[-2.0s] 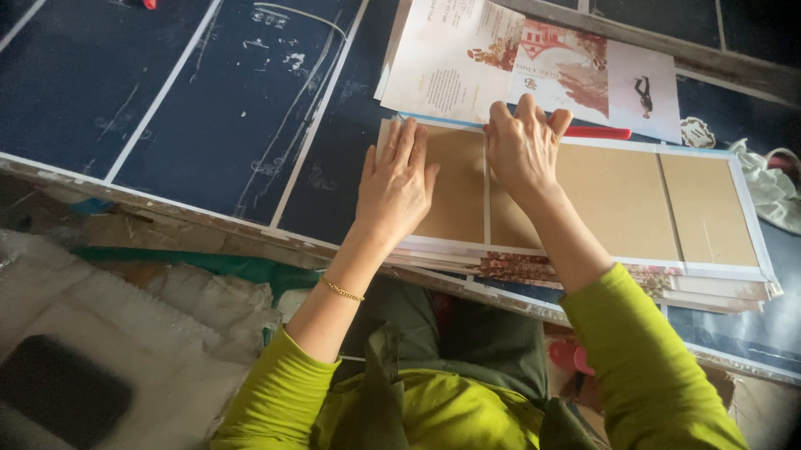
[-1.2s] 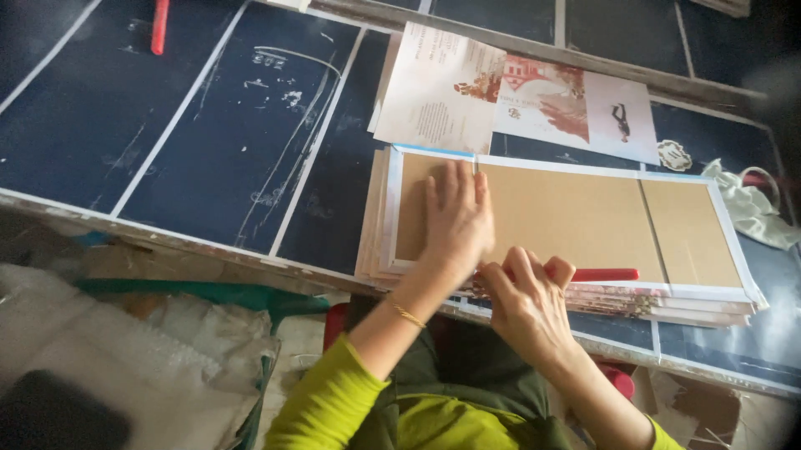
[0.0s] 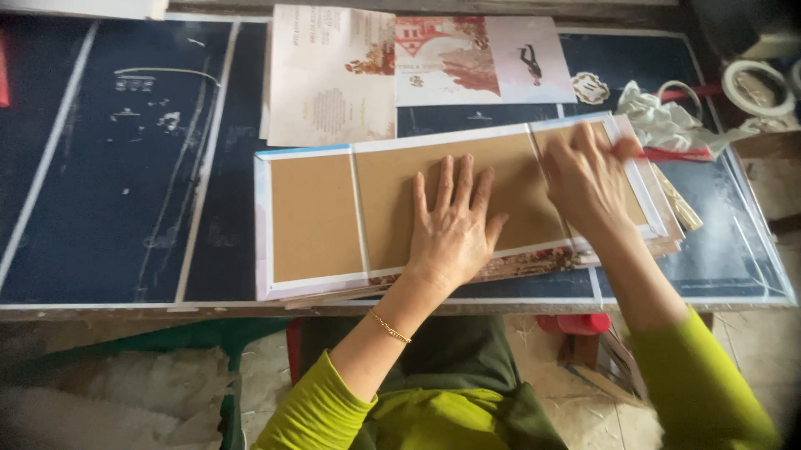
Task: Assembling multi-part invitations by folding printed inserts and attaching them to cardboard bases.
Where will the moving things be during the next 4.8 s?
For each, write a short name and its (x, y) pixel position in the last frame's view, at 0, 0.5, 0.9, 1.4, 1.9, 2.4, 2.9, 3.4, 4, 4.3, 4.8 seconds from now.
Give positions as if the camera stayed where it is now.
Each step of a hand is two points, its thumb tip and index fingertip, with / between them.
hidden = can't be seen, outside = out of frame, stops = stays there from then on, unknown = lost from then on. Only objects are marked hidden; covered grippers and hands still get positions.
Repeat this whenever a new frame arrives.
red plastic tool: (657, 154) (658, 267) (558, 236) (585, 195) (551, 177) (549, 190) (515, 222) (462, 156) (441, 164) (440, 163) (429, 164)
printed floral invitation insert: (332, 75) (332, 75) (332, 75) (351, 95) (206, 33) (342, 160) (367, 162) (494, 285) (499, 284) (500, 286) (507, 271)
left hand: (505, 216)/(491, 171) (483, 184)/(466, 142) (453, 134)/(442, 132) (345, 39)/outside outside (283, 227)/(261, 213) (346, 211)/(302, 170) (426, 189)/(461, 149) (427, 196)/(426, 174) stops
right hand: (545, 165)/(557, 165) (536, 260)/(539, 262) (477, 233)/(468, 224) (523, 170)/(530, 172) (528, 167)/(537, 179) (500, 189)/(505, 187) (475, 216)/(492, 233) (471, 186)/(498, 193) (470, 176)/(478, 176) (469, 183)/(474, 182) (438, 178)/(438, 174)

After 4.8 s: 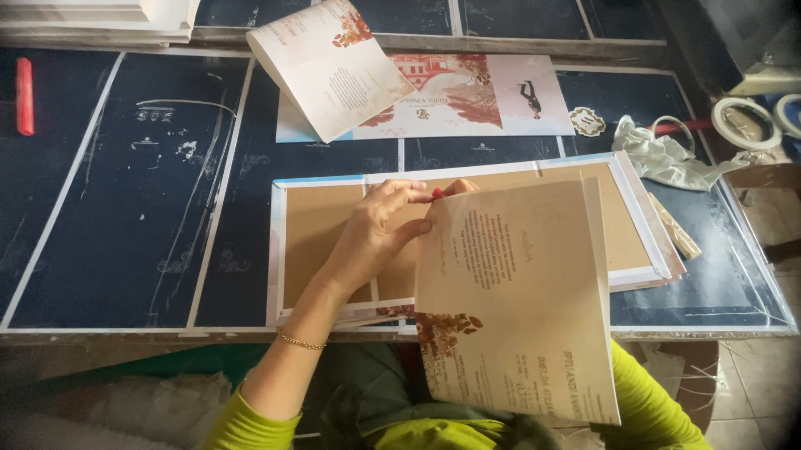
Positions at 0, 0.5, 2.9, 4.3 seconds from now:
red plastic tool: (438, 195) (443, 205) hidden (712, 287)
printed floral invitation insert: (516, 300) (523, 313) (485, 229) (475, 231)
left hand: (439, 226)/(438, 204) (418, 227)/(416, 216) (303, 298)/(303, 258) (631, 223)/(639, 185)
right hand: (447, 209)/(447, 205) (509, 207)/(501, 204) (683, 250)/(696, 264) (682, 268)/(687, 257)

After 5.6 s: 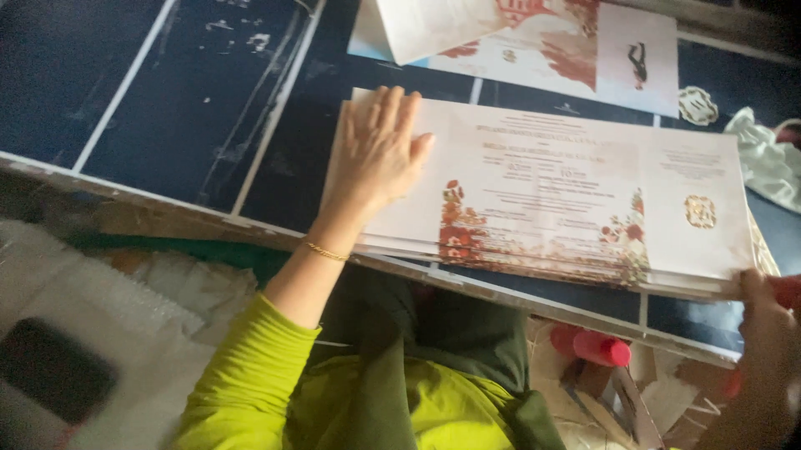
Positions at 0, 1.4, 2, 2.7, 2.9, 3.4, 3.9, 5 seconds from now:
red plastic tool: (783, 290) (452, 309) (458, 317) (450, 340) (455, 190) (449, 285) hidden (772, 368)
printed floral invitation insert: (544, 194) (536, 190) (536, 190) (536, 190) (536, 190) (536, 190) (536, 190) (559, 210)
left hand: (431, 134)/(413, 91) (427, 137)/(421, 101) (426, 135)/(423, 100) (424, 134)/(423, 101) (425, 135)/(421, 101) (426, 139)/(424, 102) (427, 133)/(428, 101) (574, 261)/(592, 211)
right hand: (749, 269)/(750, 291) (438, 214)/(447, 216) (442, 216)/(452, 211) (437, 240)/(442, 235) (450, 124)/(453, 118) (436, 209)/(438, 191) (670, 137)/(663, 133) (768, 321)/(741, 336)

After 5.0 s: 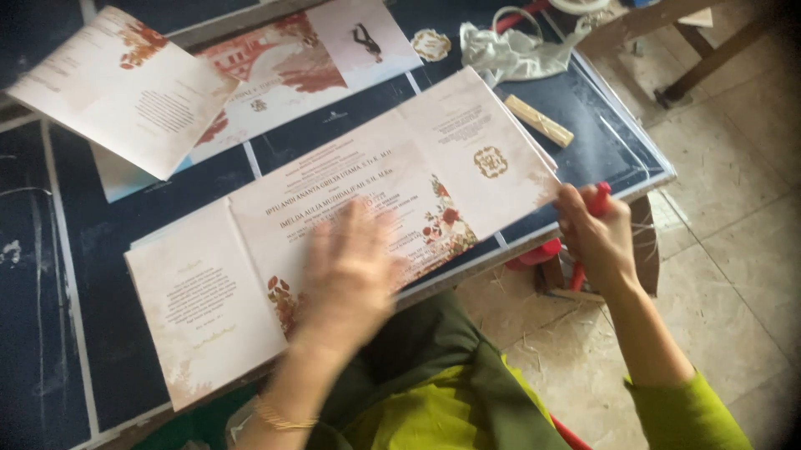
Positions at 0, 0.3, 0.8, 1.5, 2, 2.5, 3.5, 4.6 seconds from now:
red plastic tool: (596, 219) (579, 216) (456, 187) (514, 252) (526, 282) (455, 190) hidden (417, 79)
printed floral invitation insert: (350, 225) (342, 228) (325, 226) (324, 227) (324, 227) (318, 236) (306, 256) (306, 256)
left hand: (400, 251)/(382, 204) (446, 262)/(419, 218) (427, 251)/(395, 202) (433, 245)/(404, 201) (442, 247)/(414, 203) (376, 265)/(361, 222) (231, 355)/(141, 314) (280, 347)/(146, 312)
right hand: (570, 185)/(565, 208) (551, 184)/(554, 211) (472, 194)/(458, 182) (448, 184)/(459, 185) (461, 205)/(465, 204) (389, 136)/(396, 132) (295, 187)/(292, 174) (421, 95)/(413, 83)

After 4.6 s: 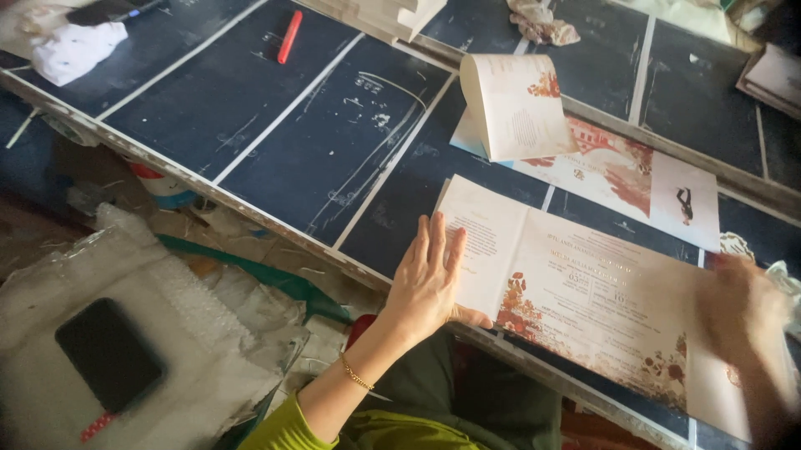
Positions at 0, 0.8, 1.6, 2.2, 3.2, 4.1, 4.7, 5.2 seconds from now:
red plastic tool: (723, 261) hidden (702, 290) (773, 324) hidden hidden hidden (743, 268)
left hand: (488, 324)/(459, 226) (498, 316)/(460, 222) (482, 214)/(471, 182) (480, 217)/(470, 180) (478, 215)/(466, 184) (478, 215)/(469, 186) (472, 212)/(465, 179) (470, 212)/(462, 174)
right hand: (717, 273)/(713, 259) (733, 281)/(732, 279) (693, 279)/(701, 282) (742, 319)/(751, 315) (623, 265)/(632, 258) (584, 267)/(577, 253) (648, 245)/(643, 234) (740, 283)/(731, 274)

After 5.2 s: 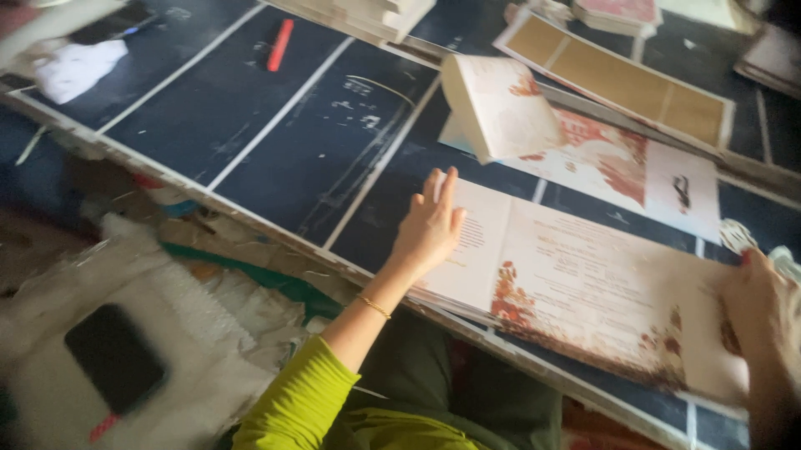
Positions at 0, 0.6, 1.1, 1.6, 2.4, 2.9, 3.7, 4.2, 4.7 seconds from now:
red plastic tool: (747, 257) (663, 238) hidden hidden outside (769, 387) outside outside (642, 393)
printed floral invitation insert: (591, 288) (591, 288) (591, 288) (591, 288) (587, 291) (591, 287) (608, 297) hidden hidden
left hand: (461, 209)/(452, 171) (463, 209)/(457, 167) (449, 209)/(449, 174) (470, 215)/(473, 185) (489, 224)/(478, 192) (526, 295)/(544, 250) (539, 321)/(562, 310) (569, 217)/(572, 199) (564, 176)/(558, 185)
right hand: (744, 273)/(735, 265) (646, 254)/(646, 243) (640, 248)/(642, 239) (578, 297)/(581, 264) (785, 293)/(766, 281) (770, 412)/(755, 375) outside outside (577, 358)/(612, 340)

